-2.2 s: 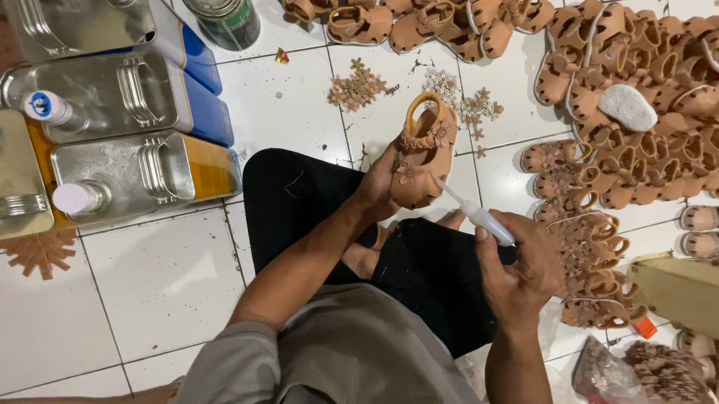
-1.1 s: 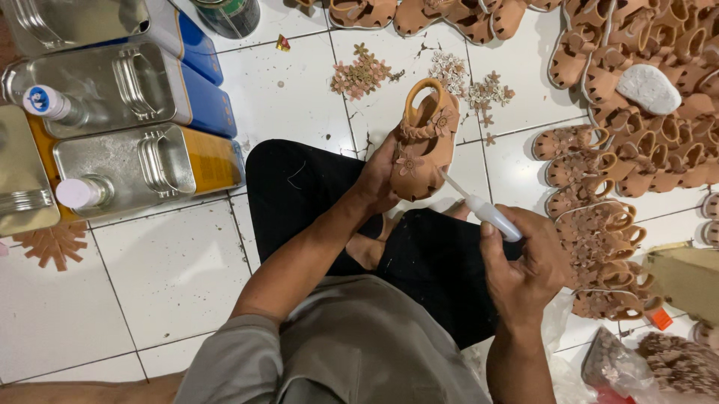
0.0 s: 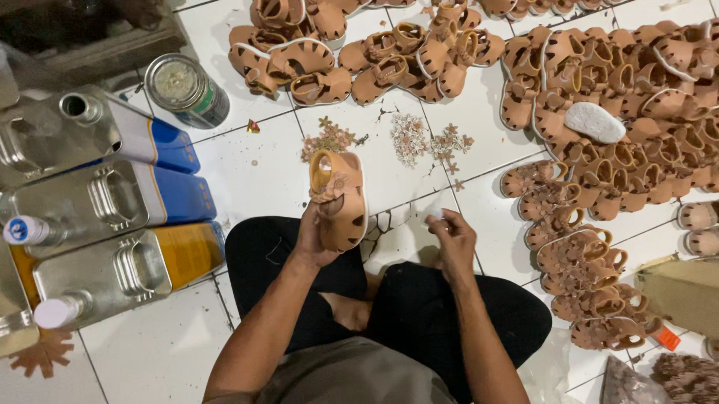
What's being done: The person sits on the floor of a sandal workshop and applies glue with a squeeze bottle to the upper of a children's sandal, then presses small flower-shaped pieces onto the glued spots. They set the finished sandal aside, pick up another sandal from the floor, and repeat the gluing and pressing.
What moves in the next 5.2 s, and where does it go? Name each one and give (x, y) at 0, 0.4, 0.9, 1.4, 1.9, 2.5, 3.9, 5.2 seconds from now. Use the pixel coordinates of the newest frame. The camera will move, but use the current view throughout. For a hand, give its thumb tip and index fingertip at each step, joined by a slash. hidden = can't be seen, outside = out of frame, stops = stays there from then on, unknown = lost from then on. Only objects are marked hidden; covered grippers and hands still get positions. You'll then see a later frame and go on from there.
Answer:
tan children's sandal with braided strap: (338, 200) (327, 194) (337, 191) (341, 194) (351, 202) (343, 201) (389, 206) (394, 210)
small glue squeeze bottle: (434, 215) (402, 170) (397, 164) stops
small tan flower piece: hidden hidden hidden hidden hidden (468, 184) (418, 224) (401, 239)
small tan flower piece: hidden hidden hidden (448, 165) (444, 193) (424, 195) stops
left hand: (323, 193)/(351, 190) (308, 186)/(335, 181) (319, 184)/(344, 178) (324, 186)/(347, 180) (334, 194)/(359, 188) (330, 192)/(352, 187) (362, 195)/(393, 189) (366, 198)/(398, 195)
right hand: (433, 222)/(435, 215) (396, 164)/(406, 163) (418, 162)/(430, 149) (452, 160)/(446, 159) (450, 183)/(447, 187) (466, 172)/(474, 178) (423, 230)/(420, 233) (414, 238)/(414, 242)

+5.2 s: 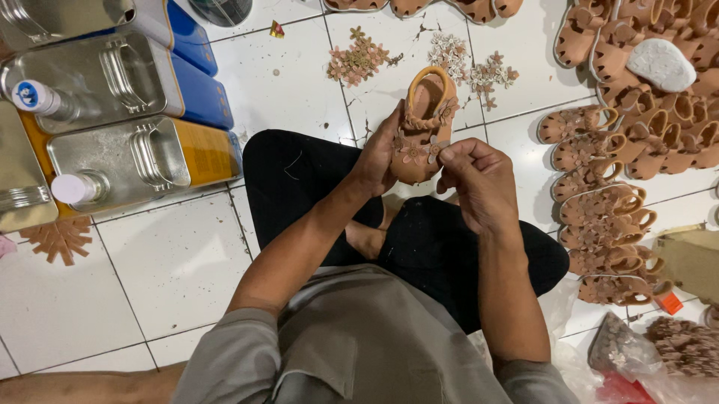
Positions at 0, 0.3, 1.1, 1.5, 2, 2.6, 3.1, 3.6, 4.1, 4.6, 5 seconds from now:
tan children's sandal with braided strap: (425, 126) (423, 126) (426, 128) (425, 129) (426, 133) (423, 133) (428, 142) (430, 151) (426, 169) (427, 171) (424, 149)
small tan flower piece: (433, 151) (435, 151) (436, 154) (438, 154) (435, 156) (437, 152) hidden hidden hidden hidden (425, 176)
left hand: (396, 108)/(431, 110) (396, 108)/(430, 107) (400, 108)/(433, 112) (400, 110)/(434, 111) (405, 108)/(437, 116) (409, 104)/(435, 116) (421, 109)/(441, 127) (430, 117)/(446, 139) (424, 133)/(441, 157) (429, 143)/(447, 157) (416, 117)/(449, 140)
right hand: (447, 151)/(446, 156) (451, 151)/(450, 156) (445, 154)/(444, 159) (447, 153)/(445, 159) (443, 154)/(447, 160) (439, 162)/(441, 134) (437, 174)/(434, 166) (432, 180)/(429, 173) (423, 198)/(427, 190) (427, 202)/(424, 191) (449, 184)/(456, 161)

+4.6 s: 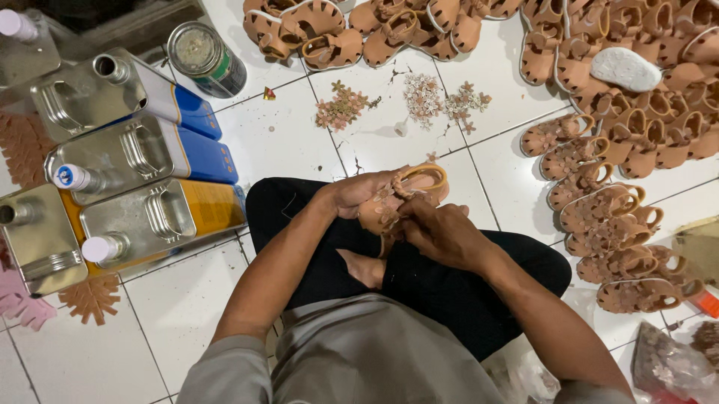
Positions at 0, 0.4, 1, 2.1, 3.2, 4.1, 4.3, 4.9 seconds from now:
tan children's sandal with braided strap: (403, 196) (397, 177) (400, 178) (391, 170) (347, 133) (396, 179) (400, 187) (401, 170)
small glue squeeze bottle: (399, 129) (399, 129) (399, 129) hidden (401, 125) (487, 151) (463, 142) (485, 163)
small tan flower piece: hidden (402, 201) hidden hidden hidden (397, 199) (397, 193) (397, 178)
left hand: (401, 171)/(425, 182) (383, 150)/(419, 166) (386, 157)/(419, 171) (367, 153)/(400, 158) (323, 123)/(356, 121) (372, 155)/(402, 159) (386, 168)/(396, 167) (387, 202)/(386, 162)
right hand: (405, 225)/(402, 215) (418, 205)/(419, 184) (410, 202)/(412, 193) (414, 201)/(415, 177) (398, 128)/(413, 131) (493, 165)/(477, 156) (473, 151)/(452, 141) (487, 175)/(480, 165)

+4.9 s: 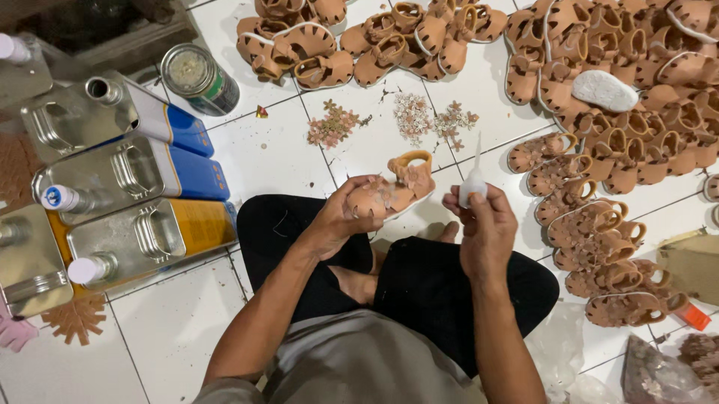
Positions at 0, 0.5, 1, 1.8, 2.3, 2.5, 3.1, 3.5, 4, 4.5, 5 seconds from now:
tan children's sandal with braided strap: (393, 191) (390, 172) stops
small glue squeeze bottle: (473, 187) (458, 222) (455, 224) (456, 228) (455, 229) (455, 229) (453, 228) (454, 226) (449, 228) (451, 226) (444, 220)
small tan flower piece: (389, 199) (385, 187) stops
left hand: (379, 223)/(379, 182) (375, 215)/(373, 167) (375, 218)/(374, 164) (374, 221)/(374, 165) (375, 221)/(377, 168) (376, 221)/(377, 170) (375, 220)/(377, 169) (376, 218)/(378, 171) (378, 218)/(378, 169) stops
right hand: (477, 196)/(470, 186) (460, 228)/(468, 217) (455, 228)/(464, 223) (455, 231)/(463, 228) (454, 231)/(464, 230) (454, 233)/(464, 230) (453, 230)/(462, 226) (452, 232)/(461, 222) (451, 231)/(460, 222) (451, 229)/(458, 218) (446, 227)/(453, 212)

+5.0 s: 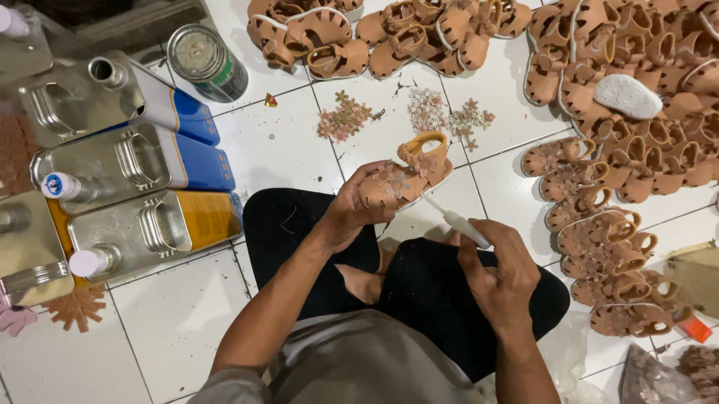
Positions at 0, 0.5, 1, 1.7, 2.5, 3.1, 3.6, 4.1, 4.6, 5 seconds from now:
tan children's sandal with braided strap: (408, 175) (400, 170) (346, 151) (339, 148) (369, 157) (411, 172) (417, 177) (422, 180) stops
small glue squeeze bottle: (464, 228) (460, 217) (435, 176) (402, 144) stops
small tan flower piece: (397, 187) (392, 183) (335, 164) (326, 160) (360, 170) (401, 186) (409, 192) (413, 196) stops
small tan flower piece: hidden hidden hidden (458, 166) (451, 181) (440, 194) stops
left hand: (393, 216)/(390, 165) (388, 209)/(384, 163) (338, 190)/(328, 149) (335, 183)/(328, 145) (364, 196)/(355, 155) (395, 215)/(390, 165) (403, 224)/(399, 166) (406, 227)/(404, 168) (410, 227)/(405, 167) (415, 228)/(406, 167)
right hand: (466, 234)/(476, 221) (465, 230)/(476, 214) (432, 181)/(438, 176) (455, 159)/(464, 153) (456, 175)/(457, 171) (450, 200)/(447, 198) (439, 198)/(439, 199) (443, 198)/(444, 199) (443, 196)/(443, 196) (440, 195)/(444, 203)

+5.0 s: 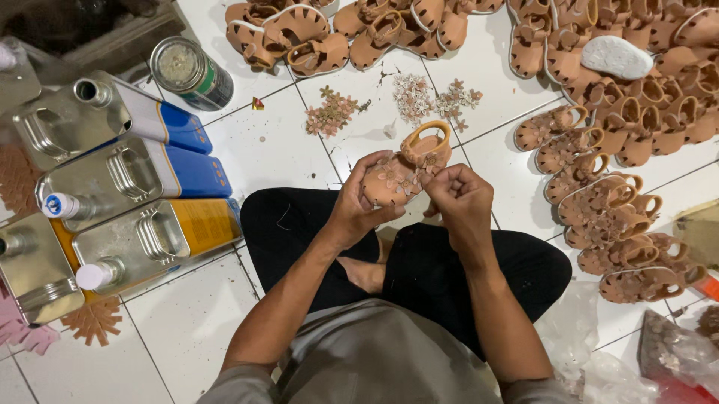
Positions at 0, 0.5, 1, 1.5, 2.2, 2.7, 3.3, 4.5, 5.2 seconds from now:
tan children's sandal with braided strap: (407, 168) (414, 183) (421, 192) (419, 194) (423, 203) (423, 199) (419, 201) (362, 192) (376, 188)
small tan flower piece: (400, 184) (412, 196) hidden hidden hidden hidden hidden hidden hidden
small tan flower piece: (420, 177) (432, 194) (425, 206) hidden hidden hidden hidden (380, 200) hidden
left hand: (403, 212)/(389, 153) (397, 217)/(404, 161) (398, 218)/(419, 168) (393, 218)/(419, 170) (410, 217)/(418, 168) (415, 215)/(414, 166) (384, 184)/(395, 159) (333, 162)/(380, 169) (347, 160)/(388, 164)
right hand: (426, 177)/(430, 184) (458, 190)/(460, 169) (423, 210)/(428, 207) (416, 215)/(427, 214) (421, 221)/(418, 211) (417, 218)/(418, 211) (412, 220)/(417, 215) (389, 192)/(391, 183) (425, 201)/(428, 184)

